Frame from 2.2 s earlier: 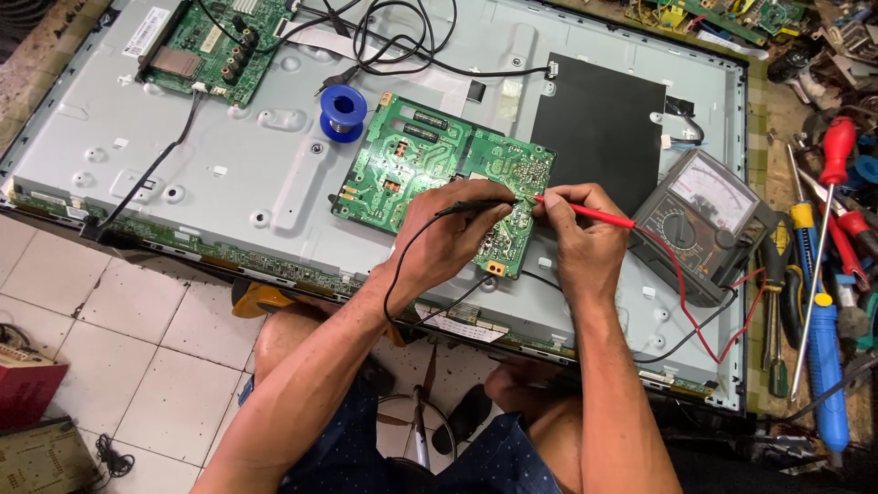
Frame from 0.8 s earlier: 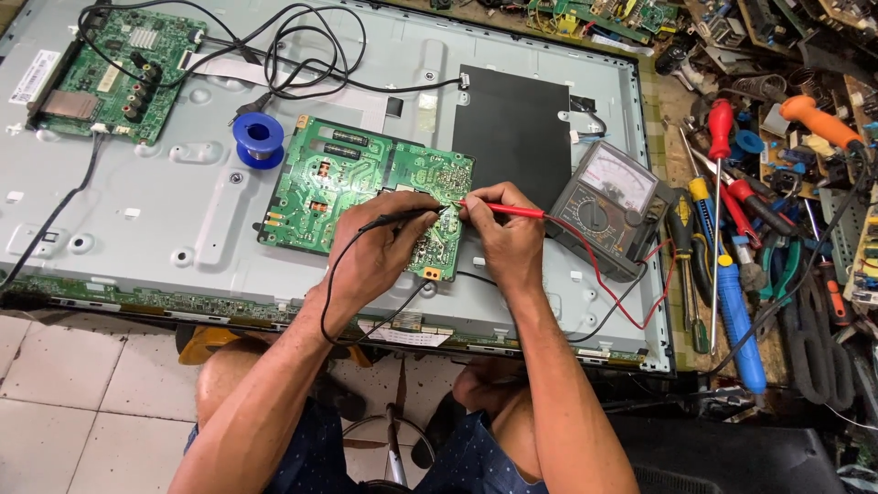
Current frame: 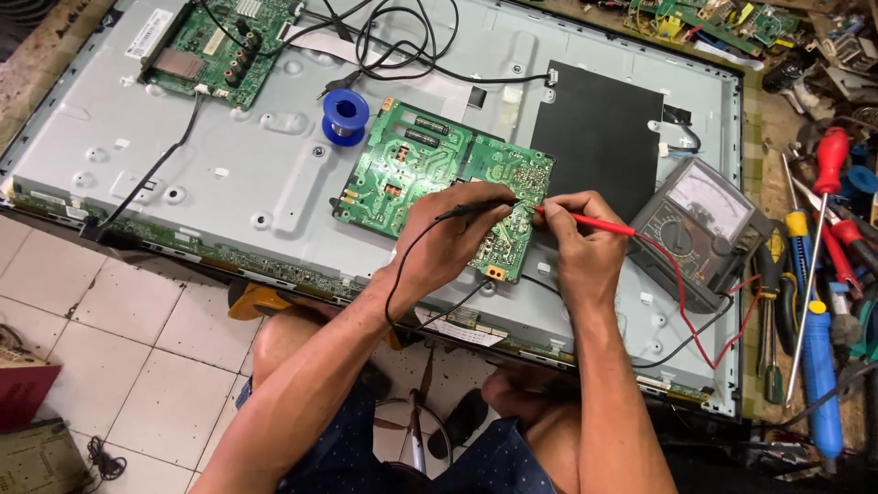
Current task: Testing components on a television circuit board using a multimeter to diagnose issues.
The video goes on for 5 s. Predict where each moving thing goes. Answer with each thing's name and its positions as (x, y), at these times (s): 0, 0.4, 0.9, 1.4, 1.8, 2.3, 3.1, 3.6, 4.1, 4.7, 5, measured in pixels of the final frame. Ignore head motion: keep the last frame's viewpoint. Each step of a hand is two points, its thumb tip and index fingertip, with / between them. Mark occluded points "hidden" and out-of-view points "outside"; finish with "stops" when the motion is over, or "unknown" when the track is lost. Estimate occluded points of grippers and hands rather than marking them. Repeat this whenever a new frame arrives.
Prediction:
black multimeter probe: (477, 206) (480, 209) (479, 211) (481, 210) (480, 211) (476, 208) (478, 208) (477, 206) (475, 207) (468, 206) (460, 201)

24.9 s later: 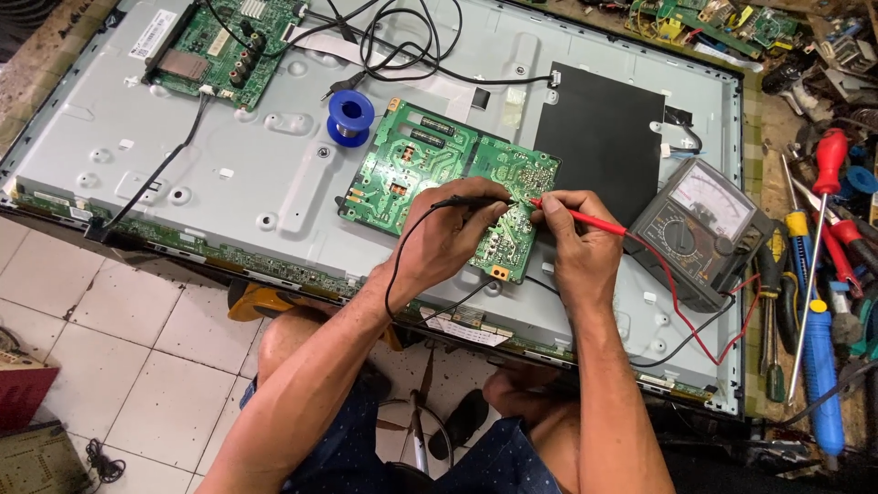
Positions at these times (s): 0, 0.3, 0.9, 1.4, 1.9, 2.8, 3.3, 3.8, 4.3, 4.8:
green power supply circuit board: (451, 187) (451, 187) (451, 187) (451, 187) (458, 190) (480, 169) (475, 169) (498, 173) (534, 155) (553, 140)
red multimeter probe: (582, 217) (582, 218) (580, 216) (585, 217) (580, 221) (617, 217) (600, 218) (645, 233) (654, 213) (663, 194)
black multimeter probe: (471, 200) (472, 201) (472, 202) (463, 199) (373, 174) (320, 167) (316, 165) (323, 164) (360, 174) (402, 181)
left hand: (505, 198)/(515, 191) (505, 198)/(517, 193) (505, 200)/(518, 198) (502, 199)/(513, 192) (399, 148)/(405, 129) (348, 130)/(358, 105) (336, 128)/(345, 108) (353, 129)/(358, 104) (400, 150)/(401, 135) (446, 174)/(446, 136)
right hand: (546, 196)/(540, 197) (544, 198)/(540, 198) (544, 198)/(539, 199) (552, 194)/(547, 189) (536, 202)/(555, 184) (575, 198)/(608, 169) (553, 208)/(596, 167) (604, 187)/(627, 172) (650, 194)/(661, 164) (634, 171)/(672, 143)

